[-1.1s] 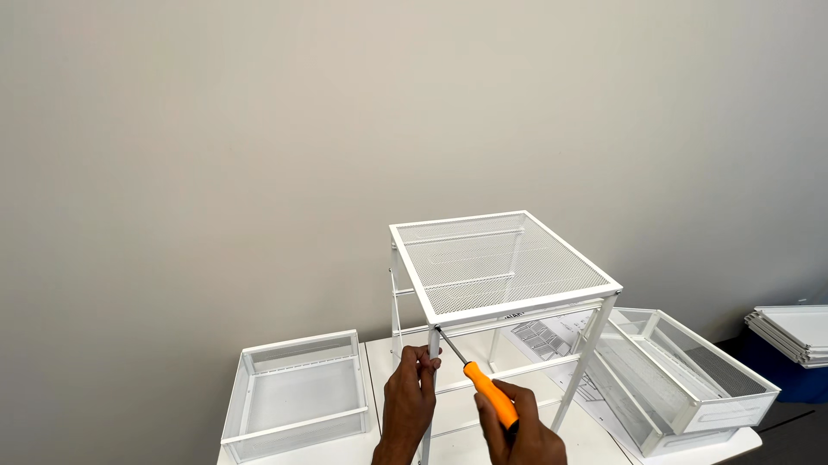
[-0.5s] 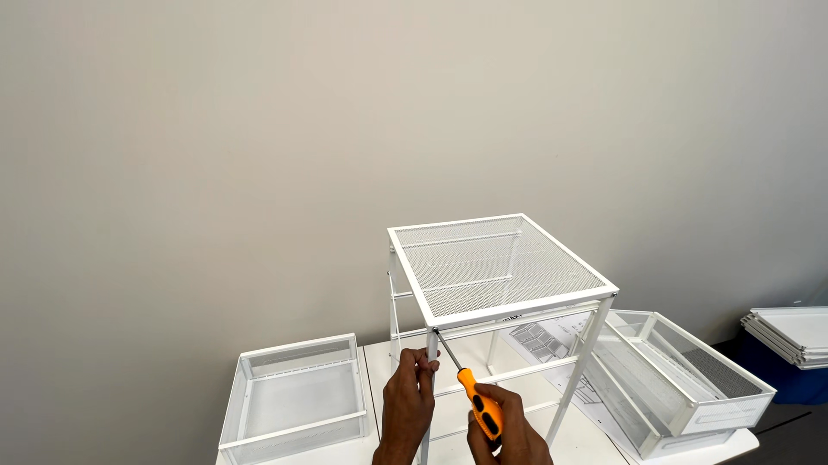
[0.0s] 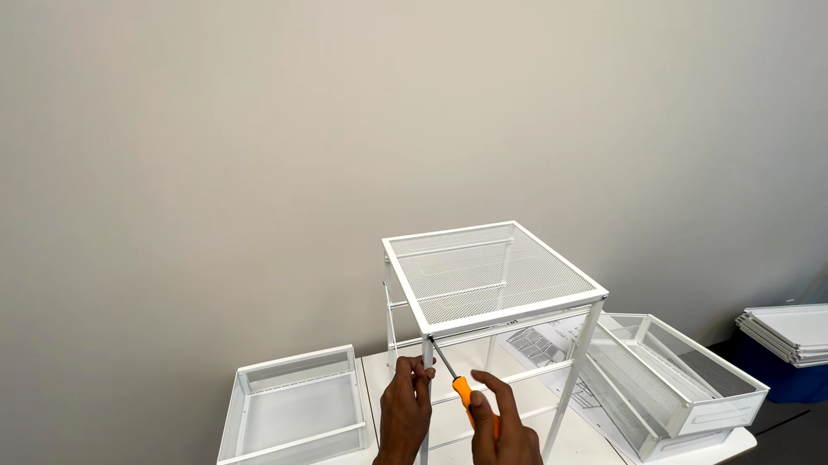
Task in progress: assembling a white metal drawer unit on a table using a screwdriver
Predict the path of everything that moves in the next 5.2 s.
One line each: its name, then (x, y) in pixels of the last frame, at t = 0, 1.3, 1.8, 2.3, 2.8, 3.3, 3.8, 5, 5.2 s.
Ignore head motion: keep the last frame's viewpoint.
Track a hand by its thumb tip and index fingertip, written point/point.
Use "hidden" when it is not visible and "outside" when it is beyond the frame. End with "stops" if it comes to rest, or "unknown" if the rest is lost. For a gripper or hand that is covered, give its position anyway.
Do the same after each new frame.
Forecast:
orange-handled screwdriver: (464, 390) (459, 395) (455, 397) (467, 387) (467, 395) (464, 392) (515, 395) outside outside
left hand: (419, 374)/(422, 375) (426, 373)/(429, 355) (426, 374)/(427, 354) (425, 374)/(427, 355) (424, 377)/(425, 357) (425, 378)/(423, 360) (423, 382)/(420, 362) outside outside
right hand: (480, 391)/(476, 377) (454, 413)/(454, 379) (448, 388)/(453, 380) (461, 404)/(459, 389) (460, 407)/(451, 386) (464, 371)/(475, 352) (498, 400)/(506, 387) outside outside

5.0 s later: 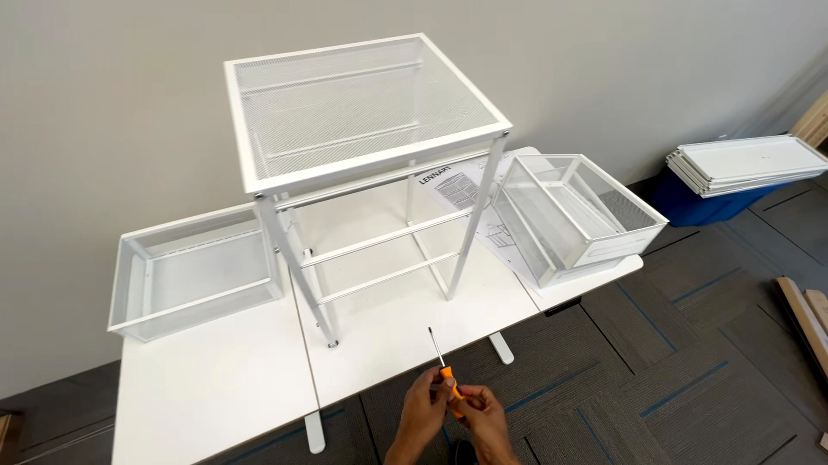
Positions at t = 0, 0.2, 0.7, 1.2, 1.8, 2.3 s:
orange-handled screwdriver: (446, 373) (472, 348) (502, 293) (499, 287) (498, 283) (496, 279)
left hand: (450, 378)/(450, 374) (474, 354)/(469, 348) (498, 307)/(485, 300) (491, 306)/(476, 300) (382, 353)/(398, 362) (265, 257)/(278, 240)
right hand: (453, 395)/(461, 389) (471, 378)/(476, 367) (500, 316)/(501, 309) (494, 309)/(497, 300) (491, 249)/(484, 243) (503, 175)/(492, 171)

